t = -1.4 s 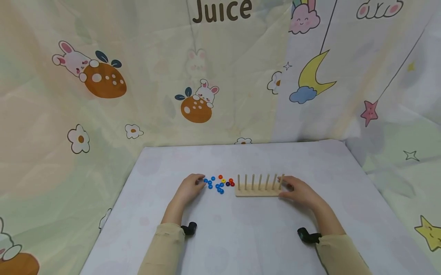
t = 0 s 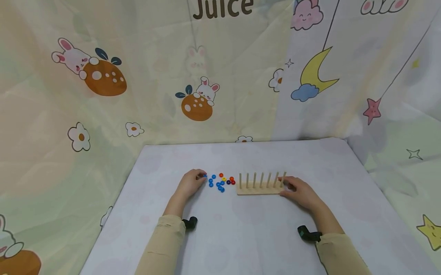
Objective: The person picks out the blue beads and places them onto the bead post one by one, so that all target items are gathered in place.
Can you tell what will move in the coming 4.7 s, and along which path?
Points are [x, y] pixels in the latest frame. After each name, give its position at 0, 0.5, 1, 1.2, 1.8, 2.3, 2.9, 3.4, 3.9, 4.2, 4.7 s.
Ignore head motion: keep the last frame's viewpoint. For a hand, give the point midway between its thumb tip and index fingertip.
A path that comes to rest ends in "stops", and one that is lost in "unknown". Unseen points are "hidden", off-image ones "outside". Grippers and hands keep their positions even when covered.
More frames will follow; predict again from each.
blue bead: [205, 176] [210, 169] [224, 166] [229, 167] [238, 170] [240, 173] [240, 174] [241, 176] [241, 178] [241, 180] [241, 184]
left hand: [207, 177] [213, 170] [227, 167] [232, 168] [242, 172] [244, 173] [243, 175] [244, 176] [244, 179] [243, 181] [243, 184]

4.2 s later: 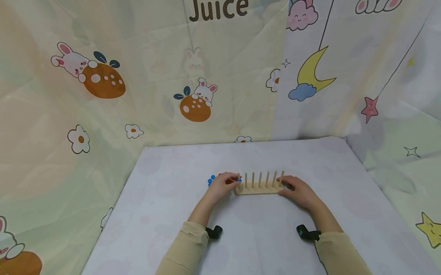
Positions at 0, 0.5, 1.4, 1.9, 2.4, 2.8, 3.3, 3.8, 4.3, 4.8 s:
left hand: [242, 181] [241, 184] [241, 187] [236, 187] [221, 189] [223, 191] [224, 189] [225, 191] [225, 190] [223, 186]

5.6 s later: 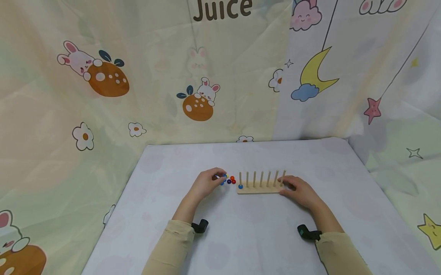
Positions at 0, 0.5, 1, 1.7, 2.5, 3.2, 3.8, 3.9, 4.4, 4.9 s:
blue bead: [225, 176] [229, 171] [236, 170] [240, 171] [241, 174] [241, 177] [241, 181] [241, 182] stops
left hand: [227, 177] [232, 173] [239, 171] [243, 171] [243, 174] [243, 178] [243, 182] [243, 182] stops

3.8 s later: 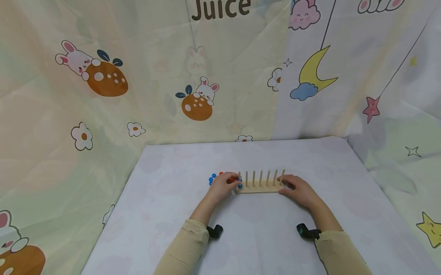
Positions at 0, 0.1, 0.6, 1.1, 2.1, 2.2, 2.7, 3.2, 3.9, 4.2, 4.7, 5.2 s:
blue bead: [211, 183] [211, 183] [211, 183] [211, 183] [211, 183] [211, 183] [211, 183] [211, 183] [212, 183] [212, 182] [212, 179] [216, 174]
left hand: [242, 181] [242, 182] [242, 185] [242, 185] [219, 182] [216, 183] [211, 184] [213, 185] [215, 185] [215, 184] [215, 180] [218, 176]

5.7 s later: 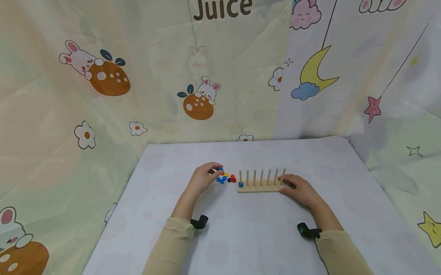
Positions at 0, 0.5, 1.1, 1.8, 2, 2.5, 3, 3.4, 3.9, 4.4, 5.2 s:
blue bead: [221, 170] [228, 166] [238, 169] [241, 170] [241, 172] [241, 176] [241, 178] [241, 180] stops
left hand: [224, 170] [232, 168] [242, 169] [243, 171] [244, 173] [243, 176] [243, 179] [242, 181] [242, 182] [241, 183] [221, 177]

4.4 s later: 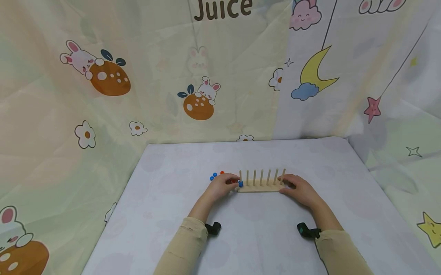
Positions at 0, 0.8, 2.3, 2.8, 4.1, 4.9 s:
blue bead: [212, 179] hidden [211, 178] [211, 177] [219, 169] [235, 167]
left hand: [241, 183] [221, 177] [214, 178] [214, 178] [222, 169] [238, 168]

